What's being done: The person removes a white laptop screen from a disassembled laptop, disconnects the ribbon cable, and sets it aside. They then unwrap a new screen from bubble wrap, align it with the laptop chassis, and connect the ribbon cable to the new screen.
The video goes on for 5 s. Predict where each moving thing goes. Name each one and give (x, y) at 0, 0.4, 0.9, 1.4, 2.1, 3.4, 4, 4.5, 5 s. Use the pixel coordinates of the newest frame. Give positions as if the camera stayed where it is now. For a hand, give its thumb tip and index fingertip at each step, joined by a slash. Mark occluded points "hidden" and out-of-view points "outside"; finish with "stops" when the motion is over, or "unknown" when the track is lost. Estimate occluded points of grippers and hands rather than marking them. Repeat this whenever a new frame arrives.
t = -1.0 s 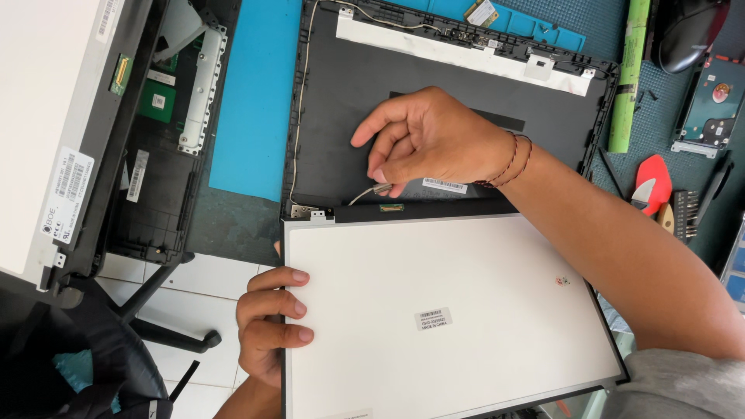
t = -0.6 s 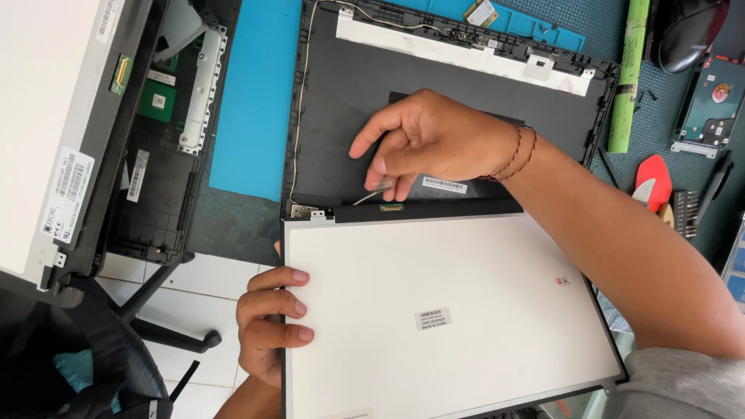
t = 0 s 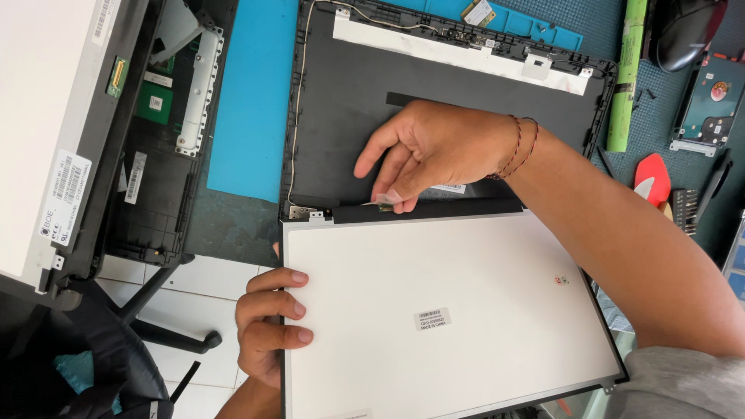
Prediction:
left hand: (298, 354)/(305, 344) (301, 356)/(305, 344) (297, 347)/(306, 344) (296, 348)/(307, 345) (301, 348)/(307, 344) (294, 348)/(310, 348) (293, 348)/(313, 350) (290, 350)/(317, 355) (288, 348)/(318, 354)
right hand: (388, 206)/(360, 185) (386, 210)/(361, 186) (385, 200)/(369, 191) (396, 195)/(378, 201) (399, 192)/(406, 213) (405, 199)/(408, 215) stops

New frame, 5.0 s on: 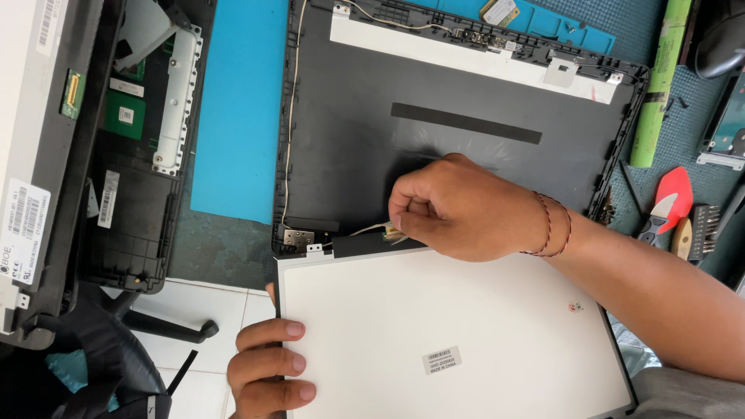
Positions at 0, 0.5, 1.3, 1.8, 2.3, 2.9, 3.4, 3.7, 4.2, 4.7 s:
left hand: (277, 400)/(310, 401) (276, 401)/(310, 402) (281, 401)/(311, 401) (284, 397)/(315, 400) (282, 402)/(313, 401) (283, 397)/(317, 400) (285, 403)/(321, 401) (282, 410)/(320, 404) (297, 418)/(327, 410) (300, 418)/(330, 410)
right hand: (405, 224)/(406, 243) (406, 225)/(410, 243) (400, 230)/(411, 243) (400, 233)/(410, 246) (407, 229)/(413, 246) (401, 261)/(395, 233) (407, 244)/(399, 244) (403, 256)/(397, 248) (409, 262)/(399, 253) (413, 261)/(401, 252)

